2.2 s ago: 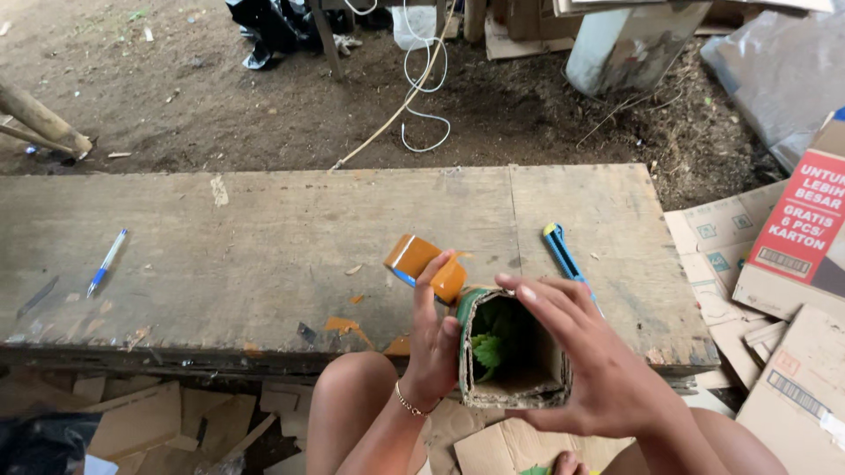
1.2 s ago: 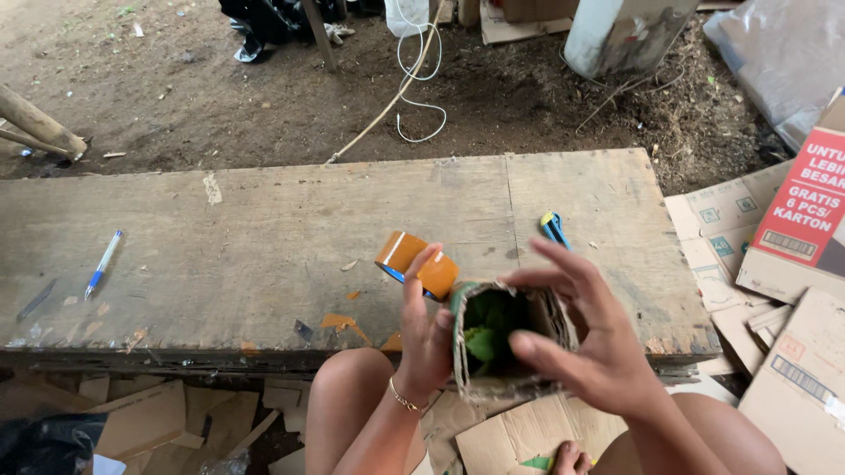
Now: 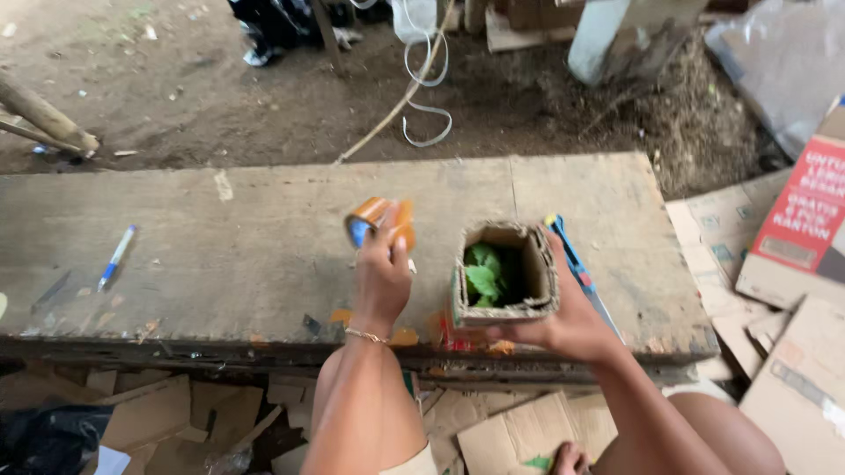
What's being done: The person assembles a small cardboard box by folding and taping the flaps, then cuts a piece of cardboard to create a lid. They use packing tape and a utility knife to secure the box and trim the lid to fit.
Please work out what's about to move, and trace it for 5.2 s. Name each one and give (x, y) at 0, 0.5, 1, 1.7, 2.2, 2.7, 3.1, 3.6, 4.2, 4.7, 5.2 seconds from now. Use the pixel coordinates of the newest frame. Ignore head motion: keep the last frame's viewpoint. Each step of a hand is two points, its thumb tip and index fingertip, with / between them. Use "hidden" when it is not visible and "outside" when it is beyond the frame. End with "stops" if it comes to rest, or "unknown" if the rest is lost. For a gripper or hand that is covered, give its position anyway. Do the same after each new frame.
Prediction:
small cardboard box with plant inside: (502, 280) (507, 285) (503, 310) (538, 346) (507, 316) (508, 317) (523, 309) (498, 304) (506, 308) (491, 267) (473, 256)
roll of brown packing tape: (376, 224) (374, 250) stops
left hand: (399, 234)/(396, 197) (471, 315)/(439, 217) (512, 368)/(473, 256) (557, 386)/(520, 294) (517, 371)/(479, 262) (524, 361)/(474, 258) (537, 356)/(479, 265) (518, 357)/(466, 251) (512, 360)/(470, 255) (500, 328)/(440, 231) (469, 312)/(442, 261)
right hand: (492, 335)/(518, 225) (493, 348)/(520, 233) (498, 362)/(525, 258) (578, 306)/(579, 282) (522, 400)/(524, 320) (520, 370)/(521, 328) (490, 411)/(506, 365) (508, 395)/(557, 299) (502, 382)/(560, 232) (497, 320)/(500, 288) (499, 321)/(503, 299)

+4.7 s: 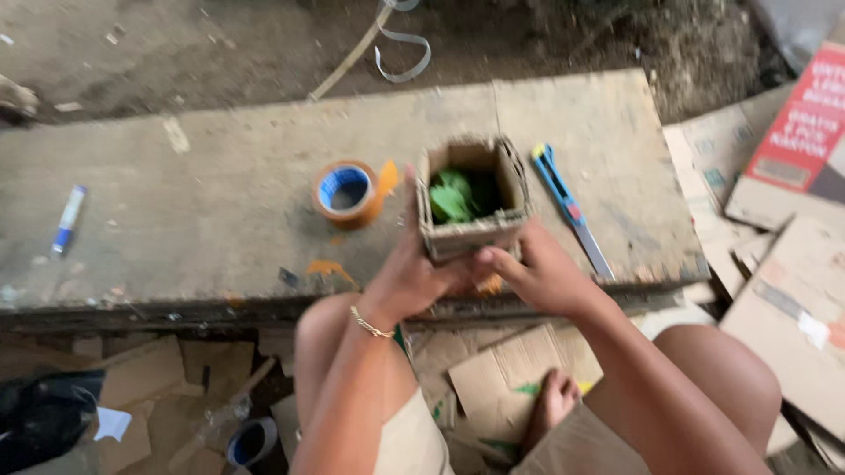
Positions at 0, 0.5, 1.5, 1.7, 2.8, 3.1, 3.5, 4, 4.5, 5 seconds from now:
small cardboard box with plant inside: (471, 202) (453, 198) (423, 197) (423, 193) (410, 177) stops
blue utility knife: (565, 202) (565, 202) (565, 202) (565, 202) (565, 202) (542, 185) (723, 148) (703, 202) (605, 204) (597, 200)
plain brown cardboard piece: (503, 371) (503, 371) (491, 383) (497, 371) (519, 348) (493, 374) (583, 285) (603, 210) (613, 208) (615, 211)
left hand: (484, 267)/(415, 167) (453, 252)/(421, 201) (442, 245)/(402, 189) (442, 243)/(402, 189) (466, 302)/(458, 301) (450, 296)/(433, 314) (493, 263)/(493, 259) (518, 201)/(514, 192) (513, 212)/(515, 201) (516, 210)/(516, 199)
right hand: (481, 259)/(484, 226) (484, 260)/(488, 237) (491, 359)/(473, 349) (495, 366)/(484, 356) (572, 222)/(557, 194) (547, 216)/(562, 207) (742, 155)/(734, 145) (665, 221)/(699, 209) (595, 237)/(603, 219) (585, 230)/(592, 220)

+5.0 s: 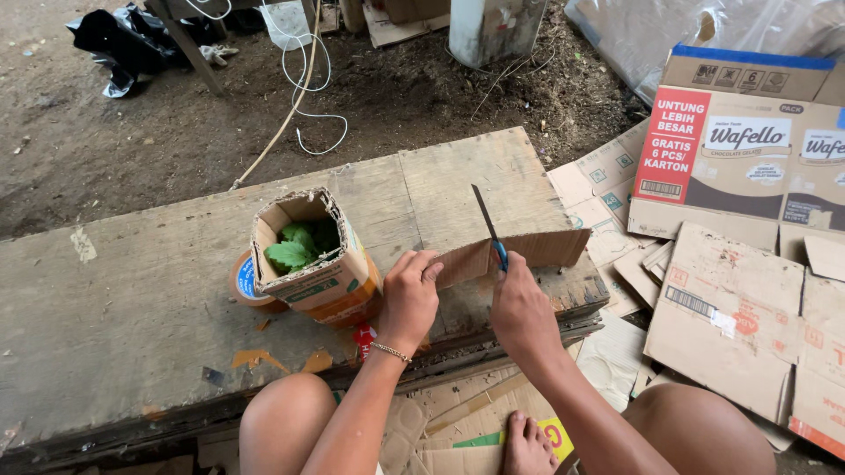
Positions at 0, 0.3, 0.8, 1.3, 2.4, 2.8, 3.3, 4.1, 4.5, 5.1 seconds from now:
blue utility knife: (498, 247) (496, 246) (498, 263) (501, 284) (493, 254) (496, 275) (499, 300) (495, 270) (497, 279) (501, 303)
plain brown cardboard piece: (512, 255) (513, 254) (511, 254) (510, 250) (528, 256) (528, 256) (528, 253) (532, 258) (530, 252) (528, 249)
left hand: (438, 264)/(436, 255) (441, 263)/(438, 255) (438, 263)/(435, 253) (437, 261)/(433, 249) (487, 244)/(482, 247) (487, 242)/(482, 246) (485, 239)/(479, 242) (499, 247)/(492, 244) (501, 246)/(494, 242) (503, 262)/(488, 253)
right hand: (502, 273)/(507, 262) (503, 274)/(507, 262) (508, 295)/(511, 284) (511, 315)/(514, 306) (507, 312)/(507, 256) (514, 337)/(512, 279) (516, 357)/(515, 302) (515, 324)/(508, 269) (517, 343)/(513, 284) (527, 367)/(521, 308)

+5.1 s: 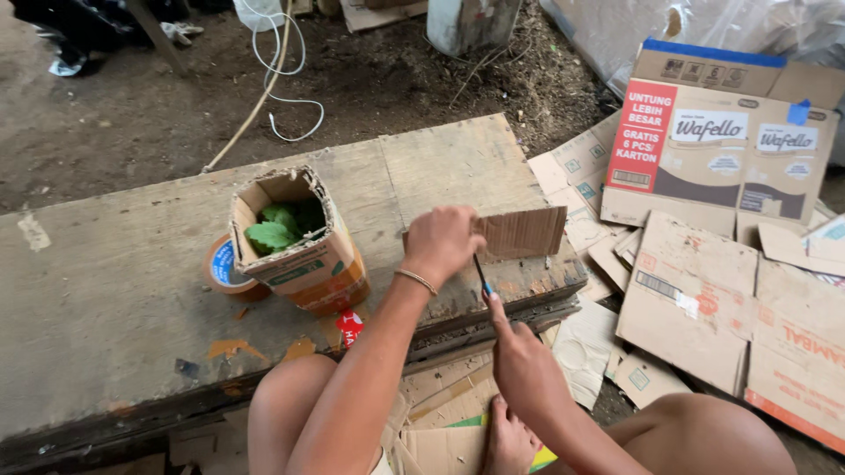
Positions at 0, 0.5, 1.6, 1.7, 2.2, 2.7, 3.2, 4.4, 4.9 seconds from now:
blue utility knife: (485, 286) (475, 259) (731, 197) (640, 204) (540, 197) (497, 225) (484, 222) (464, 240) (453, 243)
plain brown cardboard piece: (508, 234) (508, 243) (412, 360) (405, 359) (450, 240) (446, 239) (434, 282) (432, 245) (430, 246)
left hand: (484, 247)/(470, 238) (475, 242)/(466, 235) (446, 344)/(449, 324) (443, 338)/(446, 319) (427, 219)/(434, 214) (428, 260)/(424, 244) (455, 270)/(469, 282) (433, 241)/(420, 239) (429, 241)/(420, 237)
right hand: (509, 350)/(502, 292) (487, 312)/(482, 262) (745, 235)/(735, 189) (661, 227)/(639, 179) (538, 232)/(531, 233) (504, 258)/(510, 242) (482, 264)/(481, 253) (465, 271)/(472, 249) (459, 279)/(464, 252)

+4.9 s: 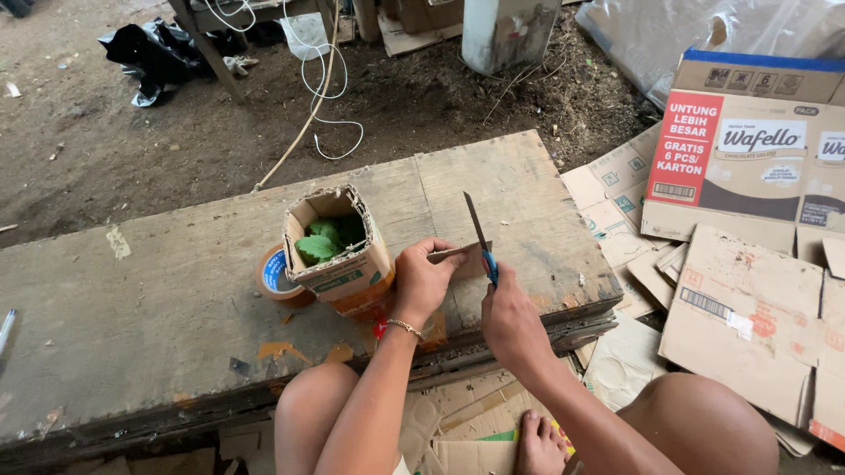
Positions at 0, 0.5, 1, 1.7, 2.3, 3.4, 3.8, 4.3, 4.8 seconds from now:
blue utility knife: (487, 257) (486, 259) (485, 259) (494, 285) (480, 260) (487, 275) (492, 291) (494, 304) (503, 306)
left hand: (464, 254)/(455, 251) (455, 256)/(456, 222) (457, 248)/(473, 239) (472, 247)/(474, 240) (466, 240)/(465, 236) (470, 241)/(469, 239) (470, 236)/(467, 237) (468, 236)/(465, 236) (481, 239)/(474, 240)
right hand: (493, 292)/(498, 266) (494, 298)/(497, 270) (495, 299)/(499, 276) (501, 324)/(507, 305) (481, 284)/(492, 284) (491, 296)/(503, 300) (500, 317)/(510, 315) (500, 335)/(513, 328) (507, 330)/(523, 332)

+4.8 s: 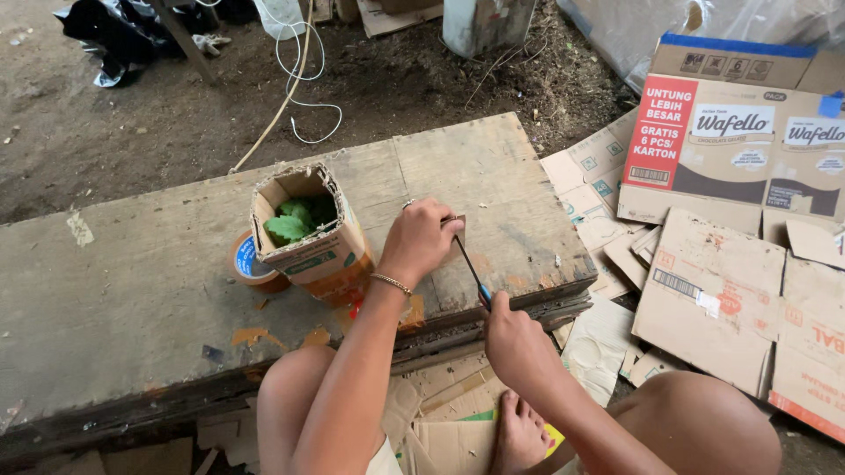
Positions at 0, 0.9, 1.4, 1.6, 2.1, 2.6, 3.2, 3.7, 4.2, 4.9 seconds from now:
blue utility knife: (482, 289) (475, 280) (469, 258) (471, 265) (479, 284) (487, 308) (484, 297) (482, 288) (468, 278) (465, 274)
plain brown cardboard piece: (456, 234) (457, 237) (467, 243) (467, 245) (469, 246) (470, 244) (463, 232) stops
left hand: (460, 222)/(453, 223) (461, 224)/(461, 225) (472, 237)/(467, 232) (474, 237)/(468, 235) (476, 234)/(470, 233) (477, 230)/(469, 233) (476, 245)/(458, 225) (481, 245)/(463, 240) (474, 245)/(455, 232) (474, 236)/(455, 228)
right hand: (486, 312)/(502, 314) (475, 295)/(486, 302) (466, 277)/(482, 279) (472, 286)/(486, 289) (478, 304)/(495, 308) (487, 334)/(505, 336) (483, 319)/(498, 324) (482, 309)/(498, 311) (469, 294)/(483, 296) (477, 303)/(476, 269)

